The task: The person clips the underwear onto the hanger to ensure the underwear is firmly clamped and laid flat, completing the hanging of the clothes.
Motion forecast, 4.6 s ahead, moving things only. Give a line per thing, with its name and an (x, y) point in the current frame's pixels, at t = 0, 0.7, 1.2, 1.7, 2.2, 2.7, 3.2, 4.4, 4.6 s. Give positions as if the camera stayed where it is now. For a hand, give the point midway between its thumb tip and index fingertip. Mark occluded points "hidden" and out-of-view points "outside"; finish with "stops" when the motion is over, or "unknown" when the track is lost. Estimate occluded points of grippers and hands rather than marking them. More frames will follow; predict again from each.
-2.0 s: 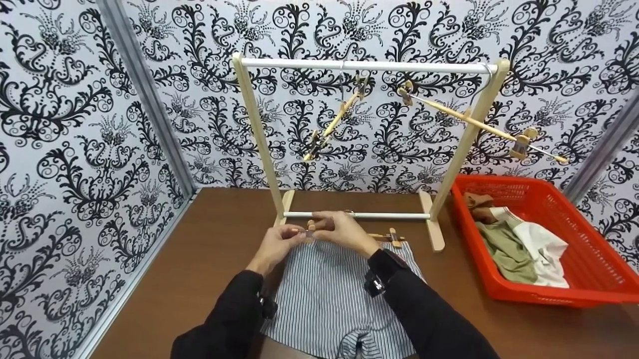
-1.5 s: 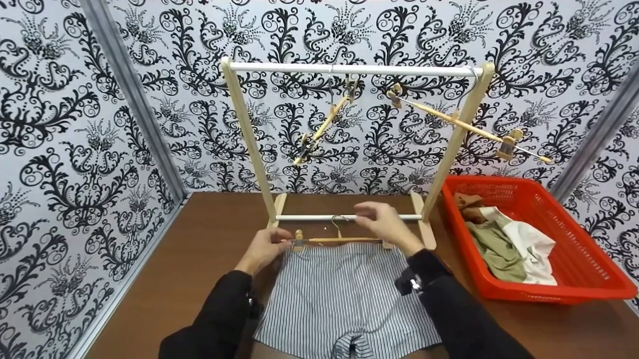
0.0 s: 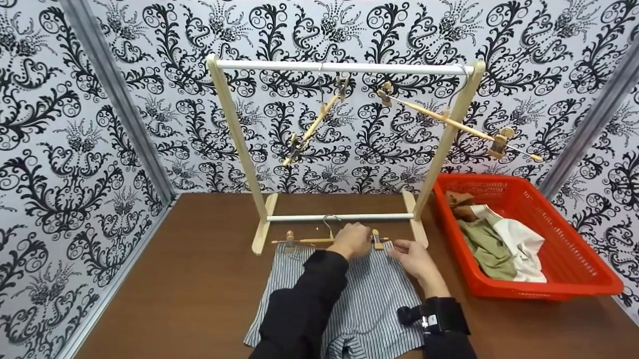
left hand: (369, 244) (374, 241) (375, 241) (375, 243) (378, 241) (381, 219) (383, 219) (378, 211) (379, 213)
right hand: (394, 250) (390, 251) (391, 252) (389, 252) (386, 252) (387, 234) (384, 235) (392, 233) (391, 230)

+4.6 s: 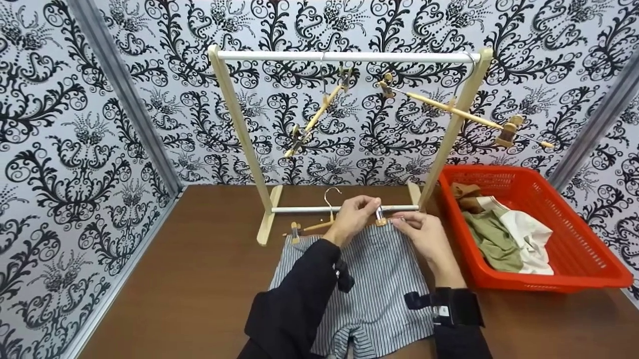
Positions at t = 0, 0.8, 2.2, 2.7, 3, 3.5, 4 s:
grey striped boxer shorts: (365, 284) (363, 285) (355, 292) (353, 294) (353, 294) (353, 294) (327, 288)
wooden clip hanger: (327, 224) (331, 226) (341, 232) (340, 234) (339, 235) (338, 236) (322, 229)
left hand: (382, 205) (385, 211) (334, 237) (330, 238) (329, 241) (330, 240) (317, 237)
right hand: (395, 221) (398, 219) (402, 236) (380, 244) (376, 254) (372, 259) (354, 240)

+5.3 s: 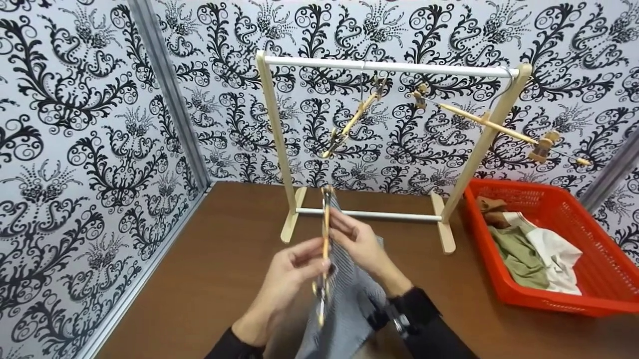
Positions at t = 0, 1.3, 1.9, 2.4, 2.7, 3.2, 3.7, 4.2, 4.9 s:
grey striped boxer shorts: (345, 299) (292, 247) (294, 238) (283, 208) (291, 201) (282, 191) (289, 188) (281, 185) (281, 184)
wooden clip hanger: (326, 244) (291, 163) (292, 148) (288, 124) (279, 126) (279, 121) (283, 107) (278, 110) (272, 112)
left hand: (329, 251) (293, 165) (289, 157) (277, 156) (278, 155) (279, 144) (282, 124) (278, 126) (270, 127)
right hand: (331, 221) (293, 160) (287, 150) (292, 127) (291, 119) (285, 118) (292, 110) (284, 117) (282, 127)

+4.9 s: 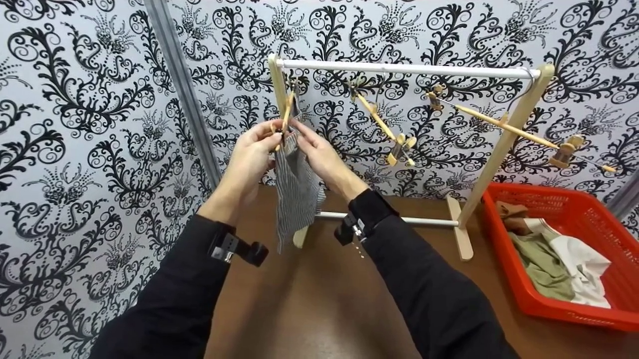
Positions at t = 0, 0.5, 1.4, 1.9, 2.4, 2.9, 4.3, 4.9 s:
grey striped boxer shorts: (296, 189) (297, 169) stops
brown boxer shorts with white waistband: (512, 216) (512, 216) (512, 216) (521, 217) (521, 219) (536, 224) (423, 309) (423, 297)
left hand: (285, 131) (272, 129) (455, 246) (519, 272) (524, 270) (518, 259) (428, 266) (418, 256)
right hand: (296, 130) (327, 159) unknown

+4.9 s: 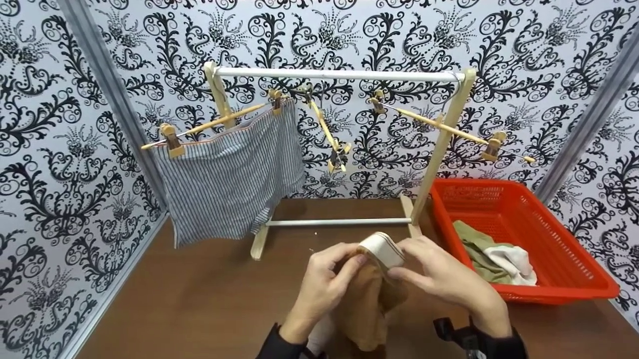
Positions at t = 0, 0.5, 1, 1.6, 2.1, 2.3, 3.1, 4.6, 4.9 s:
brown boxer shorts with white waistband: (365, 299) (369, 285) (381, 292) (373, 284) (368, 282) (367, 273) (365, 290) (350, 303) (350, 303)
left hand: (369, 257) (341, 264) (338, 293) (327, 265) (301, 260) (290, 252) (281, 250) (286, 264) (287, 262)
right hand: (392, 270) (402, 262) (402, 260) (420, 251) (430, 243) (435, 238) (438, 246) (401, 257) (402, 258)

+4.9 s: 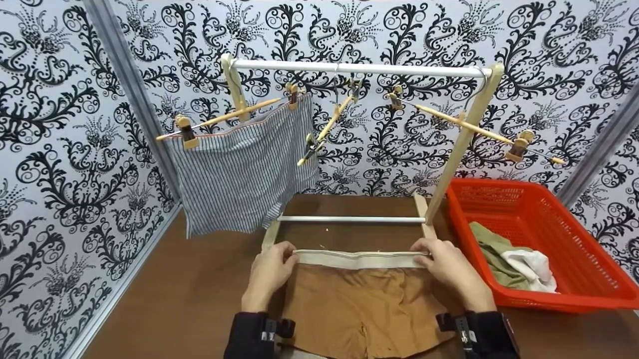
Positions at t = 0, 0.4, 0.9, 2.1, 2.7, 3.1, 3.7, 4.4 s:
brown boxer shorts with white waistband: (361, 302) (362, 302) (364, 305) (360, 301) (360, 301) (381, 311) stops
left hand: (298, 258) (299, 259) (305, 251) (350, 312) (352, 316) (373, 299) (419, 271) (440, 150)
right hand: (416, 259) (417, 261) (419, 256) (383, 319) (384, 321) (397, 281) (526, 185) (499, 153)

